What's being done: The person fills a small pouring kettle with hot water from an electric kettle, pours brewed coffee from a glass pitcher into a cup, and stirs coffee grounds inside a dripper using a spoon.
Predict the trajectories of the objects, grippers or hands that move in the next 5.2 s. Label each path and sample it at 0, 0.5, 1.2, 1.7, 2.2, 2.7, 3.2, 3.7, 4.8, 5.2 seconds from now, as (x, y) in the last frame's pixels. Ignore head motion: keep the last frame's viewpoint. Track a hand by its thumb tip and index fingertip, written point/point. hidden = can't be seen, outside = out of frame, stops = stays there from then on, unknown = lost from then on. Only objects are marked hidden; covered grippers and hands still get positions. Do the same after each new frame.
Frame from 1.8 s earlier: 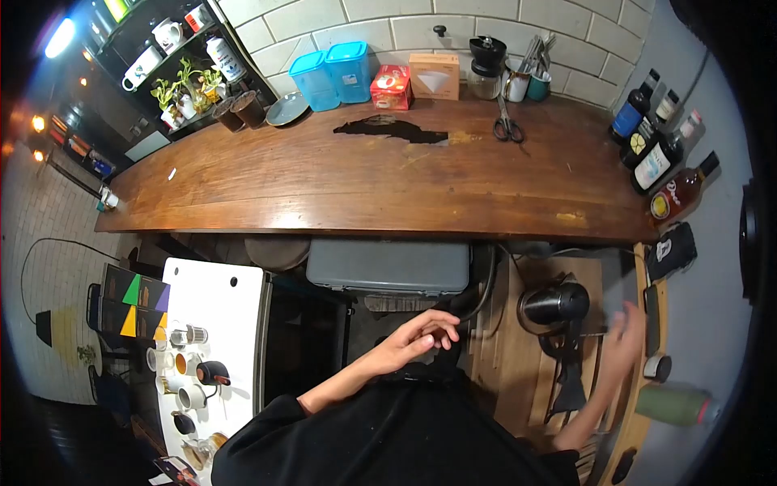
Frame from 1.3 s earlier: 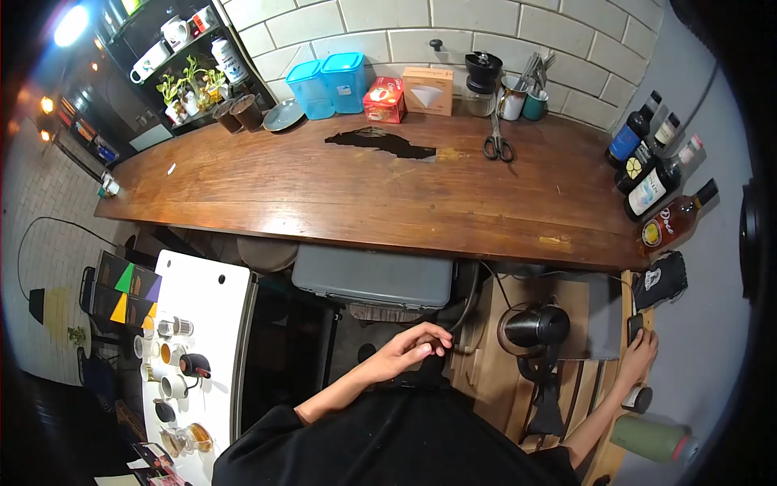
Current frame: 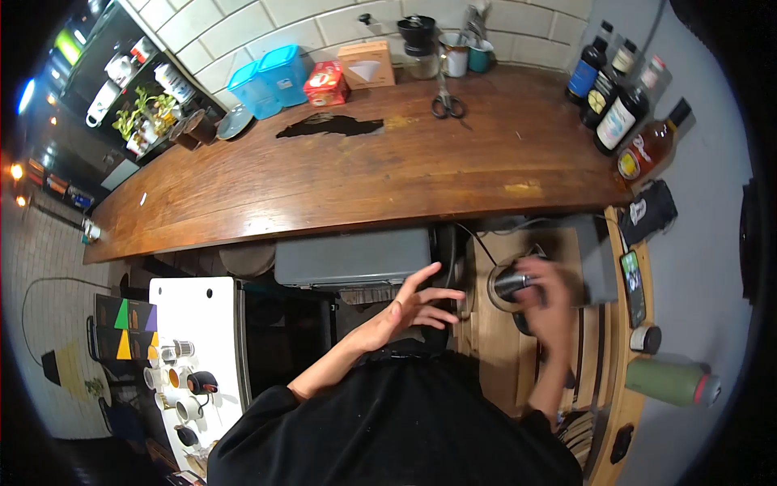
steel and black electric kettle: (515, 283) (515, 283) (530, 279) (532, 280) (533, 280) (534, 280) (533, 280) (527, 283) stops
left hand: (394, 303)/(441, 266) (455, 425)/(506, 346) (541, 334)/(531, 323) (547, 328)/(537, 320) (547, 324)/(533, 320) (546, 327)/(524, 338) (547, 326)/(530, 339) (543, 327)/(529, 336) stops
right hand: (520, 289)/(525, 267) (463, 344)/(475, 344) (545, 290)/(551, 275) (553, 293)/(560, 282) (565, 301)/(564, 289) (568, 318)/(565, 305) (569, 318)/(567, 305) (556, 305)/(592, 279) (540, 270)/(556, 255) (539, 275)/(555, 261)

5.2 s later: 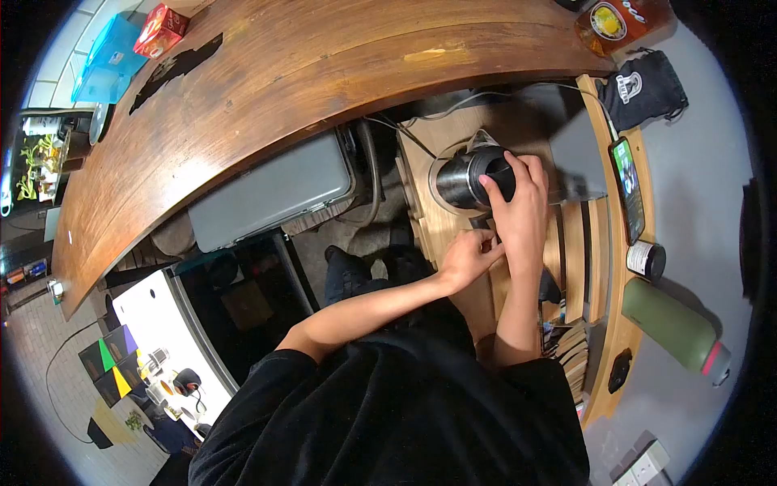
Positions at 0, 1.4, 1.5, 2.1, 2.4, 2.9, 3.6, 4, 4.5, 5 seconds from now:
round black lid with wooden knob: (180, 383) (180, 383) (180, 383) (180, 383) (180, 383) (180, 383) (181, 388) (173, 386) (166, 385) (168, 368)
left hand: (503, 246)/(488, 252) (334, 272)/(359, 221) (347, 307)/(338, 251) (180, 344)/(192, 315) (190, 403)/(196, 392) (205, 421)/(206, 416) (191, 384)/(195, 376) (194, 391)/(199, 385) (194, 393)/(197, 390) (195, 400)/(199, 399)
right hand: (489, 179)/(510, 155) (373, 210)/(383, 160) (355, 201)/(321, 192) (203, 391)/(184, 370) (196, 375)/(179, 361) (182, 401)/(176, 401) (176, 397)/(172, 399) (173, 401)/(168, 399) (163, 400)/(158, 397) (163, 383)/(159, 379)

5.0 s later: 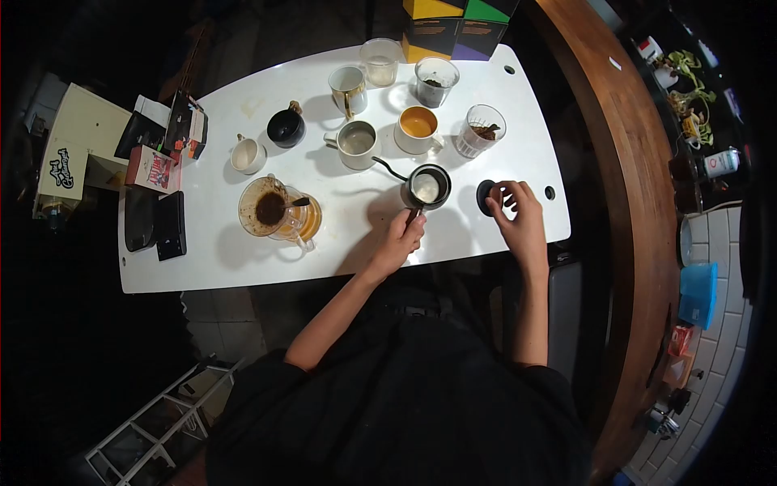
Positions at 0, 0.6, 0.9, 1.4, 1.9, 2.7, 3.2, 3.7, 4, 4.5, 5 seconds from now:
steel and black electric kettle: (522, 462) (522, 462) (522, 462) (525, 462) (524, 454) (519, 451) (536, 462) (570, 405) (555, 317) (493, 238) (491, 227)
small black gooseneck pouring kettle: (426, 187) (432, 192) (459, 262) (520, 358) (554, 409) (548, 400) (551, 395) (530, 327) (464, 248) (400, 192) (404, 196)
round black lid with wooden knob: (490, 197) (471, 205) (475, 208) (475, 208) (475, 208) (475, 208) (475, 208) (475, 208) (475, 208) hidden hidden
left hand: (424, 218)/(423, 227) (426, 226)/(418, 240) (438, 290)/(427, 298) (504, 392)/(491, 391) (544, 438)/(532, 437) (538, 431)/(526, 432) (539, 426)/(528, 427) (513, 366)/(502, 371) (445, 288)/(441, 296) (386, 230)/(380, 242) (392, 229)/(383, 239)
right hand: (493, 200)/(501, 193) (476, 216)/(485, 202) (492, 328)/(506, 320) outside outside/(509, 480) (514, 477)/(510, 475) outside (566, 467)/(570, 466) (569, 400)/(577, 393) (530, 305)/(545, 287) (520, 274)/(539, 258)

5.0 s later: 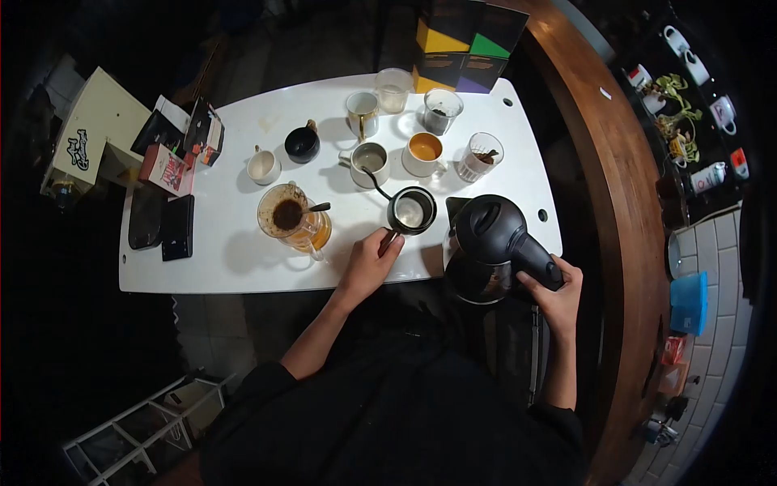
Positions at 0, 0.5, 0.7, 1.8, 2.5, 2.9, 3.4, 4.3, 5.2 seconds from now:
steel and black electric kettle: (488, 245) (470, 232) (467, 232) (455, 228) (466, 232) (472, 235) (477, 237) (506, 257) (526, 295)
small black gooseneck pouring kettle: (412, 211) (414, 209) (415, 212) (410, 216) (418, 217) (422, 219) (426, 218) (432, 213) (434, 211)
left hand: (401, 238)/(392, 248) (400, 231)/(394, 232) (400, 232)/(394, 232) (388, 231)/(383, 234) (399, 233)/(391, 239) (404, 233)/(395, 240) (406, 233)/(398, 240) (421, 230)/(412, 238) (424, 231)/(398, 226)
right hand: (517, 277)/(533, 265) (505, 249)/(527, 246) (498, 248)/(520, 241) (482, 242)/(497, 231) (493, 246)/(511, 239) (499, 248)/(516, 240) (504, 253)/(520, 245) (532, 295)/(540, 290) (545, 339)/(552, 336)

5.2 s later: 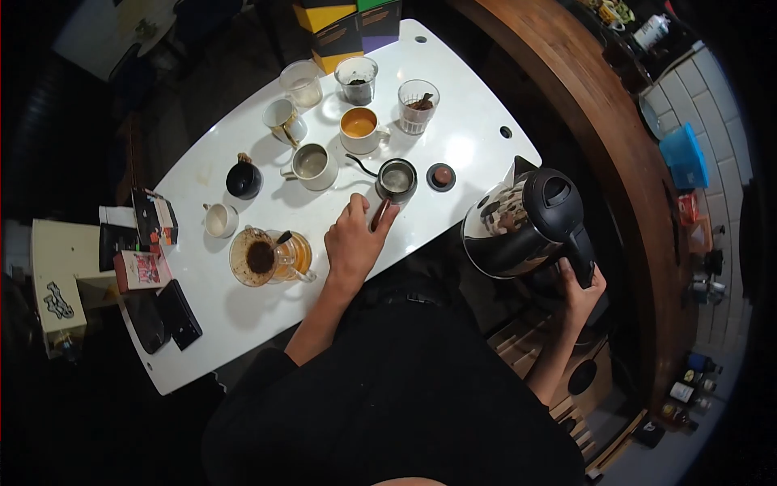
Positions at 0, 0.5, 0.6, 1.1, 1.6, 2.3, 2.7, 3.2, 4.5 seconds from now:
steel and black electric kettle: (524, 224) (580, 288) (592, 315) (615, 394) (606, 397) (609, 389) (605, 387) (627, 392) hidden
left hand: (393, 208)/(367, 215) (470, 231)/(465, 230) (499, 243)/(490, 243) (599, 322)/(588, 322) (601, 335)/(592, 338) (605, 334)/(594, 340) (607, 334)/(596, 341) (595, 328)/(598, 322) (235, 332)/(235, 333)
right hand: (561, 260)/(567, 253) (591, 329)/(596, 320) (595, 351)/(599, 345) (605, 413)/(604, 413) (600, 411)/(595, 413) (602, 404)/(598, 406) (596, 402)/(591, 404) (626, 396)/(621, 396) (330, 261)/(339, 277)

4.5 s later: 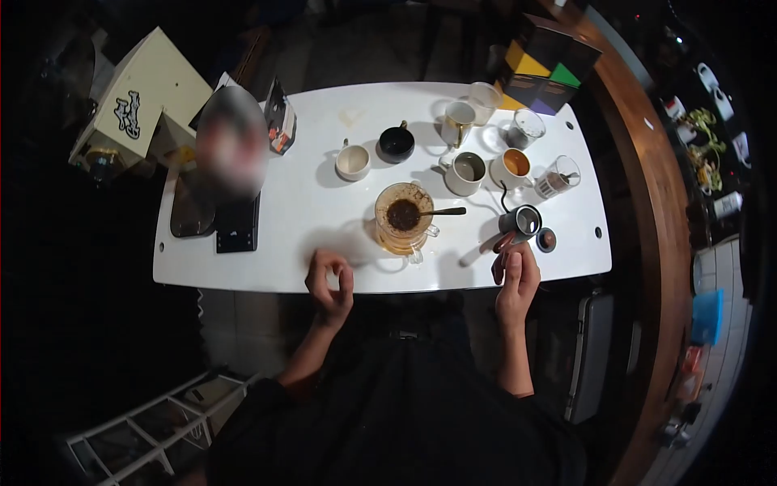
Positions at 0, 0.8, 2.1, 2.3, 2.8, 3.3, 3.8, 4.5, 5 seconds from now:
coffee dripper with filter and grounds: (403, 211) (403, 213) (405, 213) (403, 212) (403, 211) (402, 174) (403, 217) (446, 185) (476, 158)
metal spoon: (444, 211) (430, 206) (423, 203) (423, 202) (428, 206) (444, 170) (436, 200) (487, 164) (509, 143)
left hand: (349, 264)/(342, 266) (412, 246)/(378, 211) (408, 246)/(380, 207) (410, 243)/(379, 200) (409, 235)/(388, 203) (408, 203)/(383, 167) (408, 240)/(384, 208) (443, 210)/(423, 173) (482, 181)/(465, 150)
right hand: (515, 248)/(502, 265) (435, 210)/(444, 218) (440, 205)/(446, 210) (434, 211)/(440, 209) (432, 199)/(432, 201) (444, 152)/(444, 158) (433, 202)/(439, 197) (472, 171)/(468, 160) (494, 146)/(489, 146)

